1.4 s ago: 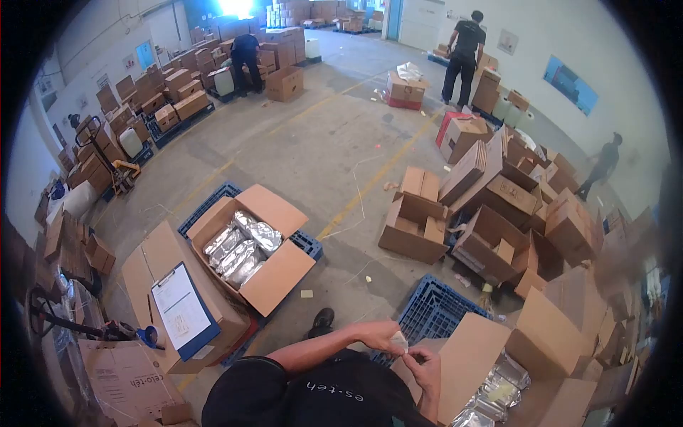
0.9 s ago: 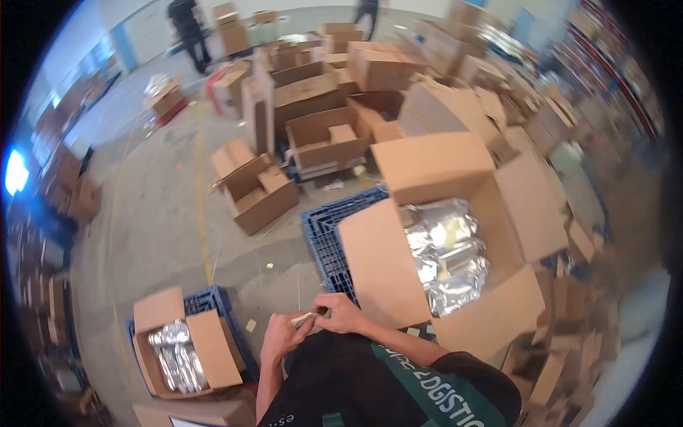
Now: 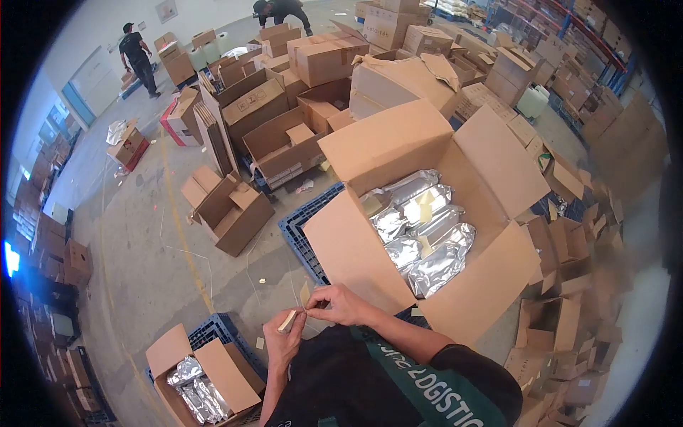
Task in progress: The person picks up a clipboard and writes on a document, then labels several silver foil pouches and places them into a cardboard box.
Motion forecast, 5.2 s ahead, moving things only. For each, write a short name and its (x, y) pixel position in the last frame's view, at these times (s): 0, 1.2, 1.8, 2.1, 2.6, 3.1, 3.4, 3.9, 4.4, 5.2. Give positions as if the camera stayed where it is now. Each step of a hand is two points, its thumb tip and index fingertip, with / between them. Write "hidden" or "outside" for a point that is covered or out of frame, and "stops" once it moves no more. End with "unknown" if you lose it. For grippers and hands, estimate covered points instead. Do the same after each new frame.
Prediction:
silver foil pouch: (440, 267) (435, 243) (314, 336) (237, 345) (160, 383) outside outside outside (182, 422) (178, 413)
small stack of labels: (287, 321) (240, 320) (335, 375) (317, 369) (248, 395) (218, 424) (219, 421) (220, 416) (276, 386) (278, 385)
single white adhesive label: hidden (242, 288) (345, 324) (281, 323) (170, 371) outside (182, 426) hidden hidden (181, 413)
left hand: (302, 315)/(301, 312) (231, 307)/(231, 301) (332, 353)/(329, 352) (311, 362)/(307, 352) (252, 394)/(246, 392) outside/(210, 415) outside/(196, 420) (210, 412)/(215, 409) (267, 386)/(275, 382) (268, 382)/(278, 381)
right hand: (311, 313)/(311, 308) (464, 211)/(473, 224) (518, 210)/(475, 218) (282, 219)/(316, 216) (145, 340)/(153, 335) (148, 424)/(144, 413) (146, 415)/(148, 409) (157, 414)/(151, 425) (184, 413)/(178, 426) (170, 407)/(174, 403)

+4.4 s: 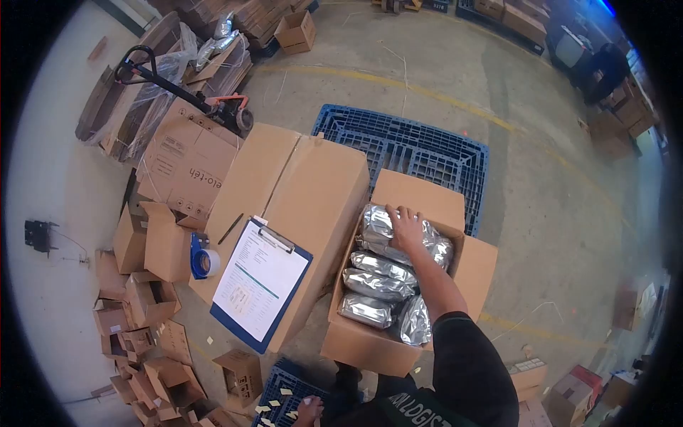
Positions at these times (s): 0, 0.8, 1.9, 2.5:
silver foil pouch: (386, 227) (396, 255) (377, 252) (383, 247)
single white adhesive label: hidden (396, 249) (378, 249) (380, 244)
right hand: (397, 237)/(389, 206) (414, 251)/(417, 245) (384, 256)/(402, 254) (391, 255)/(406, 258)

